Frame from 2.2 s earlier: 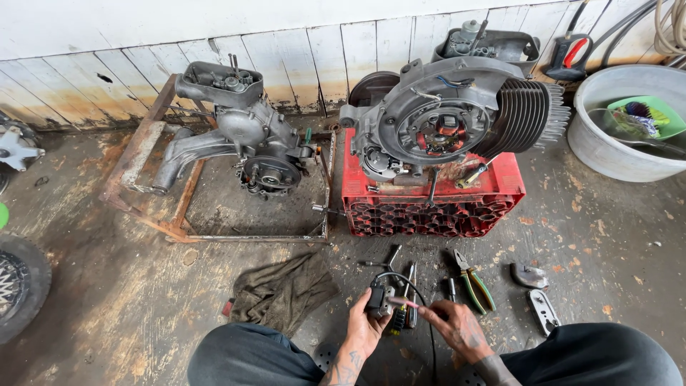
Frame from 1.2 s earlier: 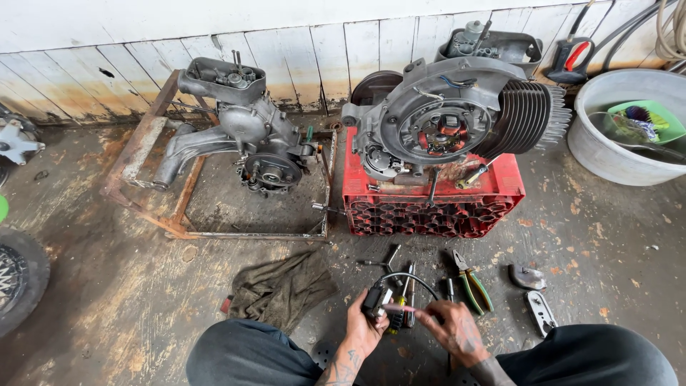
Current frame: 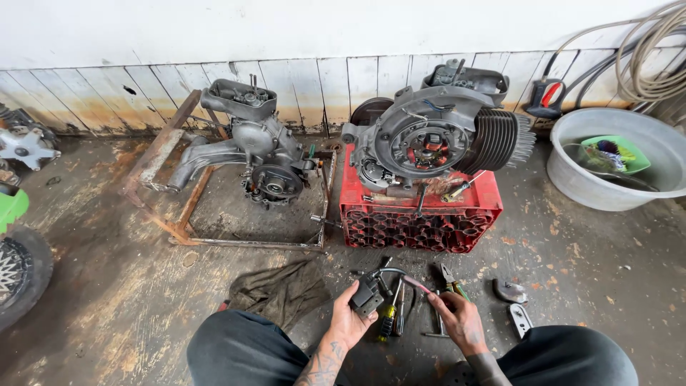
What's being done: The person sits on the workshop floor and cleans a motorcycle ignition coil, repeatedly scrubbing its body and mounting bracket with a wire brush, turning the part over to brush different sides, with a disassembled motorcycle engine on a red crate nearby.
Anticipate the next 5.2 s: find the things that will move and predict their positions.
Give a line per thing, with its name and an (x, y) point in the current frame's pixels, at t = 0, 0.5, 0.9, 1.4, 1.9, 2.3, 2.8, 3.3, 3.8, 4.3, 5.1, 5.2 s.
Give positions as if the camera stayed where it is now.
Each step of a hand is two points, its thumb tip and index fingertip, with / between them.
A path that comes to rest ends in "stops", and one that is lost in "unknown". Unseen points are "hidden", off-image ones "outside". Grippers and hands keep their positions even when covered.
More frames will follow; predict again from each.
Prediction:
black ignition coil with cable: (366, 296) (391, 218) (395, 182) (405, 169) (403, 160) (411, 154) (417, 154) (413, 160) (422, 165) (416, 161) stops
red-handled small brush: (423, 289) (457, 234) (455, 157) (458, 147) (454, 146) (458, 143) (457, 143) (474, 142) (464, 143) (456, 161) (446, 169) (455, 152)
left hand: (356, 284)/(369, 286) (371, 205)/(403, 201) (379, 163)/(401, 158) (386, 158)/(406, 139) (387, 142)/(409, 135) (391, 130)/(421, 124) (399, 133)/(423, 129) (398, 110)/(449, 133) (411, 144)/(442, 138) (416, 141)/(418, 145) (415, 138)/(417, 143) (411, 138)/(413, 143)
right hand: (432, 297)/(436, 308) (464, 240)/(466, 242) (468, 162)/(482, 156) (473, 151)/(476, 152) (469, 148)/(472, 144) (478, 149)/(483, 136) (473, 148)/(477, 141) (493, 148)/(500, 134) (480, 151)/(489, 139) (476, 164)/(480, 149) (464, 172)/(475, 153) (473, 155)/(482, 148)

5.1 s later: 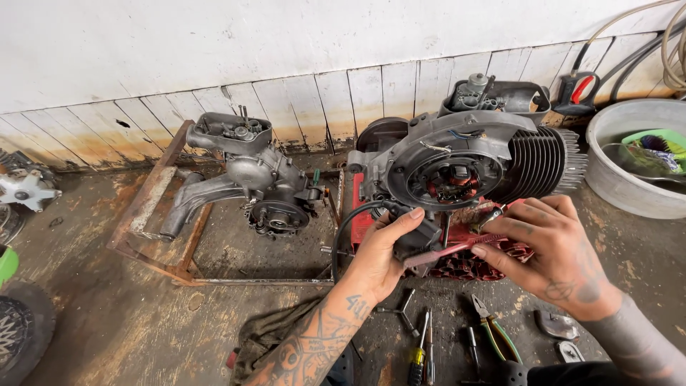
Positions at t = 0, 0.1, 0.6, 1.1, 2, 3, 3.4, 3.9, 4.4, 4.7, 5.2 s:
black ignition coil with cable: (418, 238) (417, 242) (430, 242) (448, 258) (446, 254) (419, 226) (422, 229) (454, 255) (489, 246) (481, 246) (446, 254)
red-handled small brush: (454, 249) (463, 228) (458, 238) (473, 218) (467, 240) (481, 224) (492, 202) (468, 219) (546, 187) (534, 205) (485, 222)
left hand: (416, 215)/(420, 216) (412, 214)/(415, 214) (397, 253)/(420, 208) (418, 276)/(460, 220) (427, 267)/(432, 220) (392, 226)/(401, 197) (396, 226)/(404, 209) (433, 267)/(436, 223) (433, 254)/(450, 232) (448, 238)/(466, 224) (427, 226)/(457, 242)
right hand: (475, 255)/(486, 231) (484, 235)/(495, 224) (478, 247)/(488, 228) (496, 232)/(505, 217) (488, 248)/(498, 231) (506, 236)/(510, 214) (519, 221)/(510, 219) (454, 244)/(460, 234) (498, 221)/(481, 247) (491, 221)/(462, 243) (466, 244)/(479, 282)

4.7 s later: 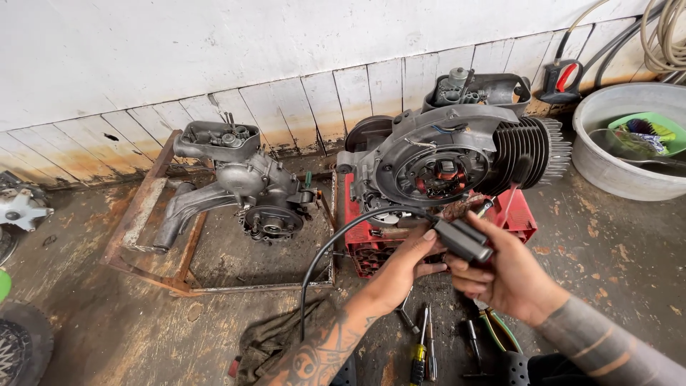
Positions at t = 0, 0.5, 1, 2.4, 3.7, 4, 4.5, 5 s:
black ignition coil with cable: (463, 240) (429, 250) (402, 242) (413, 254) (408, 258) (413, 260) (422, 264) (426, 259)
red-handled small brush: (511, 196) (465, 216) (459, 229) (457, 250) (457, 230) (451, 228) (455, 236) (455, 240)
left hand: (430, 235)/(449, 219) (409, 224)/(440, 238) (389, 215)/(412, 226) (396, 234)/(409, 238) (396, 262)/(400, 234) (402, 270)/(407, 238) (422, 278)/(416, 241) (418, 276)/(413, 237)
right hand: (471, 215)/(445, 238) (449, 239)/(464, 276) (476, 233)/(482, 231) (472, 256)/(483, 233) (481, 232)/(490, 227) (473, 234)/(475, 227) (480, 244)/(480, 233) (478, 248)/(474, 232)

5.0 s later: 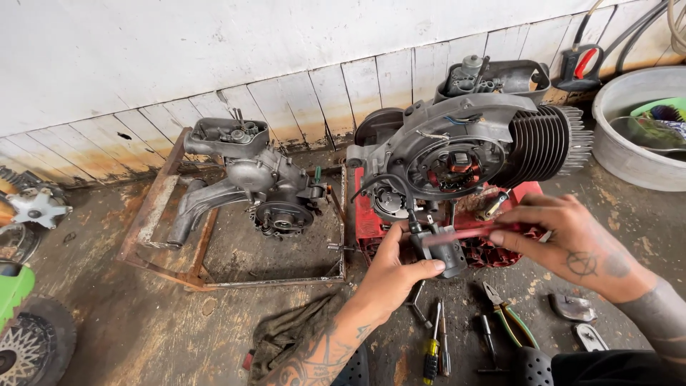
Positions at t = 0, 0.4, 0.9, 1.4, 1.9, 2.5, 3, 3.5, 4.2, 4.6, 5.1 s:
black ignition coil with cable: (442, 252) (449, 254) (450, 248) (432, 235) (431, 237) (423, 237) (417, 251) (391, 259) (400, 276) (406, 288) (416, 294)
red-handled small brush: (472, 233) (485, 213) (486, 216) (495, 233) (512, 227) (498, 225) (487, 227) (460, 239) (457, 257) (464, 262) (489, 271)
left hand: (434, 270)/(428, 230) (443, 277)/(436, 236) (434, 264)/(434, 229) (415, 245)/(412, 218) (410, 251)/(410, 214) (401, 248)/(405, 210) (390, 249)/(414, 223) (382, 228)/(416, 232) (395, 233)/(442, 247) (405, 245)/(446, 266) (404, 253)/(439, 267)
right hand: (497, 242)/(492, 225) (508, 224)/(510, 208) (510, 230)/(507, 214) (513, 238)/(512, 264) (538, 221)/(523, 246) (524, 222)/(521, 233) (513, 227)/(505, 231) (489, 237)/(474, 232) (485, 255)/(478, 237) (494, 258)/(489, 245) (517, 262)/(510, 253)

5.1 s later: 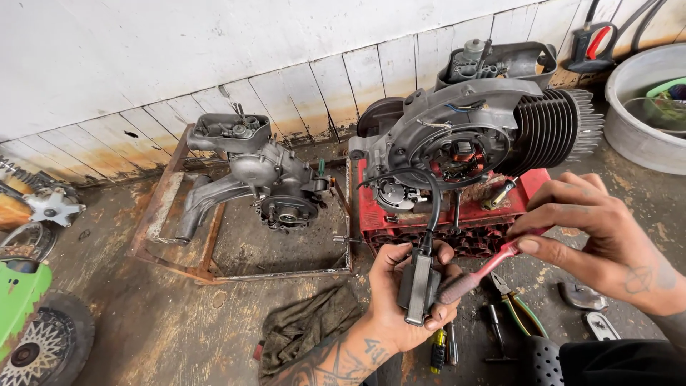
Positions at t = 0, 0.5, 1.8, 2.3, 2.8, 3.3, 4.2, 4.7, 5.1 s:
black ignition coil with cable: (419, 287) (420, 289) (390, 251) (390, 249) (391, 250) (390, 249) (411, 261) (415, 255) (424, 244)
red-handled small brush: (493, 263) (496, 280) (472, 241) (467, 246) (468, 248) (469, 249) (463, 224) (470, 259) (477, 245)
left hand: (407, 246)/(442, 260) (404, 246)/(438, 256) (374, 226)/(402, 226) (373, 224)/(402, 224) (373, 226)/(401, 223) (372, 225)/(401, 223) (393, 232)/(424, 234) (400, 236)/(425, 228) (400, 241)/(419, 217)
right hand: (522, 254)/(515, 244) (530, 265)/(522, 246) (513, 239)/(506, 223) (507, 244)/(504, 228) (508, 245)/(505, 233) (507, 247)/(504, 232) (500, 230)/(499, 214) (500, 258)/(494, 250) (507, 249)/(503, 231)

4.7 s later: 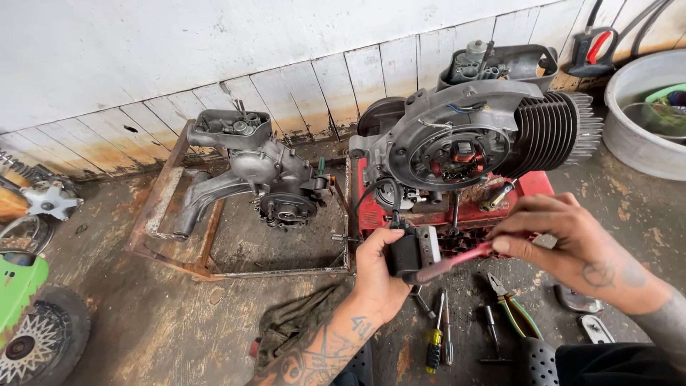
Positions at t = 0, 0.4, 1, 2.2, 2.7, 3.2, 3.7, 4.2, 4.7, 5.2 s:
black ignition coil with cable: (412, 252) (421, 241) (438, 252) (450, 252) (442, 251) (439, 251) (440, 255) (410, 238) (416, 257) (413, 254)
red-handled small brush: (466, 256) (474, 243) (474, 224) (488, 207) (479, 233) (476, 236) (487, 216) (458, 252) (473, 223) (460, 251)
left hand: (397, 234)/(422, 225) (397, 238)/(416, 215) (418, 256)/(431, 223) (467, 282)/(460, 224) (448, 268)/(443, 220) (445, 272)/(439, 222) (442, 270)/(440, 219) (395, 229)/(414, 216) (407, 225)/(428, 220) (401, 220)/(412, 226)
right hand: (496, 256)/(491, 248) (503, 247)/(500, 229) (504, 224)/(499, 209) (515, 213)/(522, 198) (501, 243)/(495, 227) (507, 242)/(503, 219) (510, 225)/(514, 211) (483, 252)/(495, 236) (499, 225)/(509, 216) (483, 252)/(497, 240)

